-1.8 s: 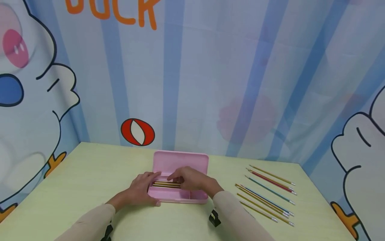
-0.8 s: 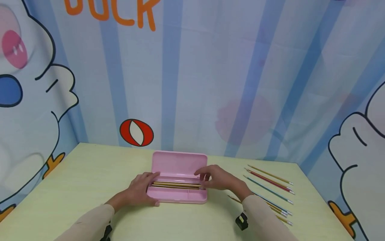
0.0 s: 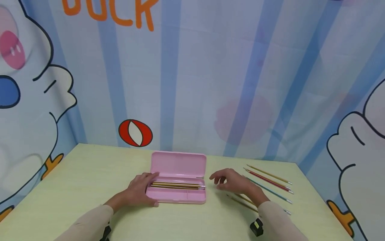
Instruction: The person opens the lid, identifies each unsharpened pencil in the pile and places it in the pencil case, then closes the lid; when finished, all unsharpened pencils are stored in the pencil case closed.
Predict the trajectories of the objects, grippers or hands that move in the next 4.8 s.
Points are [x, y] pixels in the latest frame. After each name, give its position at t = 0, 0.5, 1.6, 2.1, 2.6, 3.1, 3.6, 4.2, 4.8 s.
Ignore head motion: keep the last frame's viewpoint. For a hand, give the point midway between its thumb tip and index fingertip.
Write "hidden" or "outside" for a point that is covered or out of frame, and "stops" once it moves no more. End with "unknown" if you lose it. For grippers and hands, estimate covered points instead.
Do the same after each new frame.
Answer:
right hand: [211, 178] [205, 181] [220, 182] [235, 185] [248, 189] [251, 189] stops

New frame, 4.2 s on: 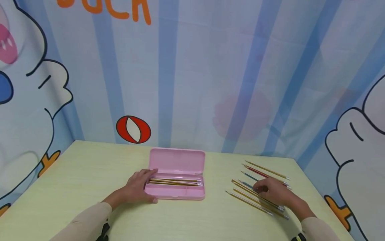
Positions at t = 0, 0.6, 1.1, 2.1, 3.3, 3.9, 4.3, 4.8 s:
unsharpened yellow pencil: [257, 195] [257, 195] [258, 195] [257, 193] [256, 191] [247, 188] [235, 186] [214, 182]
right hand: [250, 187] [250, 186] [248, 186] [248, 185] [246, 184] [239, 181] [228, 180] [210, 176]

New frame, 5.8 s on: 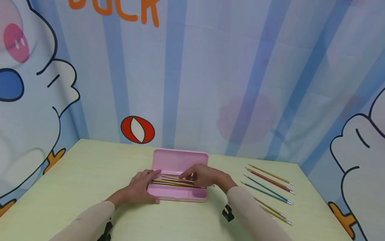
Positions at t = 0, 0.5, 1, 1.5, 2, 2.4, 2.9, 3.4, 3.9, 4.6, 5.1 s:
unsharpened yellow pencil: [188, 181] [180, 181] stops
right hand: [186, 176] [182, 177] [180, 177] [181, 176] [186, 174] [195, 175] [212, 177] [225, 182] [237, 187] [246, 193] [247, 194]

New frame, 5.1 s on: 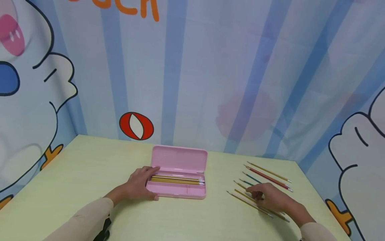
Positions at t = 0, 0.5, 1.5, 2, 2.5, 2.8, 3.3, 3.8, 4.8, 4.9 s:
unsharpened yellow pencil: [261, 205] [261, 204] [261, 203] [261, 203] [258, 201] [254, 200] [245, 195] [224, 189] [179, 178] [178, 178]
right hand: [245, 191] [246, 191] [245, 193] [245, 192] [242, 189] [239, 187] [230, 183] [212, 178] [181, 175] [178, 175]

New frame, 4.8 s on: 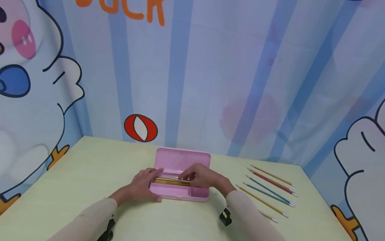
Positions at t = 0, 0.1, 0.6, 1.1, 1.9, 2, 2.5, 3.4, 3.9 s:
right hand: [184, 177] [181, 177] [177, 178] [175, 177] [177, 174] [177, 172] [188, 156] [195, 153] [197, 158]

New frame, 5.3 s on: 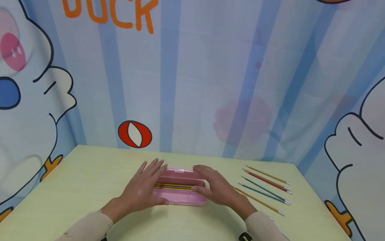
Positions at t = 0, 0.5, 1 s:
left hand: [170, 179] [172, 192] [172, 196]
right hand: [192, 173] [189, 183] [188, 191]

